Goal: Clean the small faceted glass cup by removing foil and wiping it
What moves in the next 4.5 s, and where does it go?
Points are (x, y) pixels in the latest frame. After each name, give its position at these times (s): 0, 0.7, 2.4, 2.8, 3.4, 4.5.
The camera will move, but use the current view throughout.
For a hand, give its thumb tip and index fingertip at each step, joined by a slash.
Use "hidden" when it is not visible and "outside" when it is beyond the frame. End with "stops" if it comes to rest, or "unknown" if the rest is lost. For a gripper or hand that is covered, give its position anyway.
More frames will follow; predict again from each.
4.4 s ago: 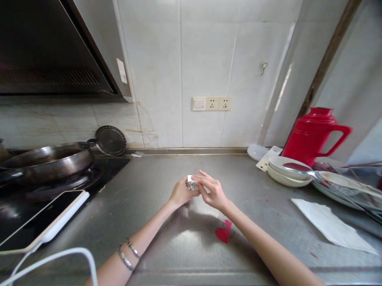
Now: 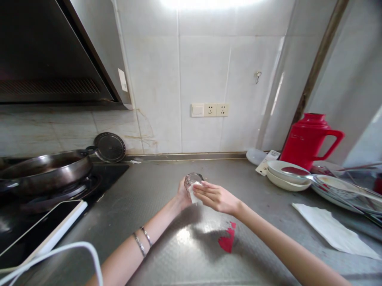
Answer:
small folded white wipe: (195, 193) (200, 176) (190, 191) (192, 190) (197, 184) (192, 193)
right hand: (202, 201)/(193, 196) (204, 180)/(196, 179) (197, 200)/(191, 195) (200, 198)/(192, 194) (207, 184)/(199, 181) (198, 201)/(192, 195)

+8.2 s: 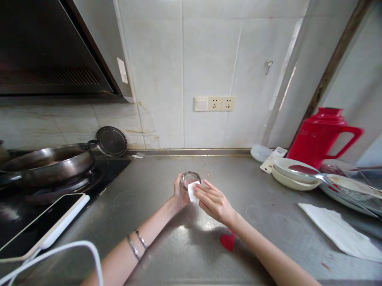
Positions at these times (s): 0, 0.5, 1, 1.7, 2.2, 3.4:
small faceted glass cup: (193, 185) (193, 182) (200, 184) (204, 188) (201, 185) (204, 183)
small folded white wipe: (193, 191) (207, 175) (207, 177) (204, 174) (201, 172) (207, 173)
right hand: (201, 201)/(192, 195) (214, 179)/(207, 177) (211, 178)/(208, 179) (206, 176)/(199, 177) (203, 167)/(194, 169) (212, 166)/(199, 168)

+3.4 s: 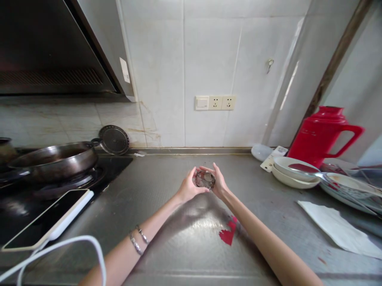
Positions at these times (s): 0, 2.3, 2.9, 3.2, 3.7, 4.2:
left hand: (209, 191)/(197, 167) (206, 189)/(195, 170) (210, 196)/(203, 173) (209, 193)/(204, 173) (207, 193)/(202, 174) (205, 190)/(194, 170)
right hand: (212, 164)/(200, 165) (206, 168)/(200, 167) stops

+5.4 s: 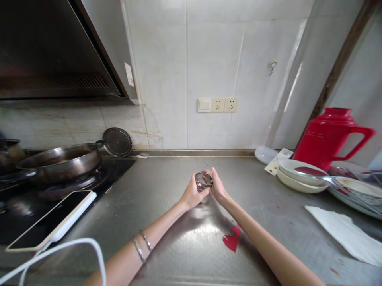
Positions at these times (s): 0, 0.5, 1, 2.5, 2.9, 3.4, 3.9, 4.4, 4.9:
small faceted glass cup: (204, 180) (204, 182) (202, 177) (205, 184) (203, 182) (199, 179) (205, 180) (204, 180) (195, 176)
left hand: (211, 191)/(202, 175) (210, 193)/(200, 177) (209, 188)/(201, 175) (213, 197)/(204, 176) (212, 192)/(201, 179) (208, 188)/(192, 172) (211, 192)/(198, 172) (213, 191)/(201, 174) (205, 184)/(190, 170)

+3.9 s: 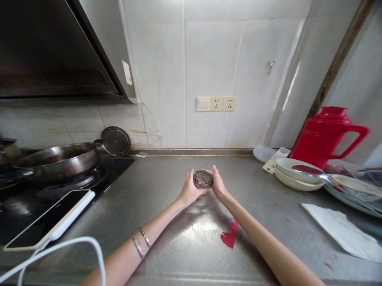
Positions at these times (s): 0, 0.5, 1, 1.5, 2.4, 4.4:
small faceted glass cup: (203, 179) (202, 179) (194, 175) (200, 178) (201, 177) (197, 175)
left hand: (209, 191)/(196, 170) (211, 190)/(199, 173) (203, 182)/(189, 169) (207, 188)/(195, 170) (208, 187)/(197, 173) (205, 185)/(194, 168)
right hand: (213, 166)/(200, 171) (212, 166)/(199, 171) (206, 172)/(197, 170) (211, 167)/(202, 170) (208, 169)/(202, 168) unknown

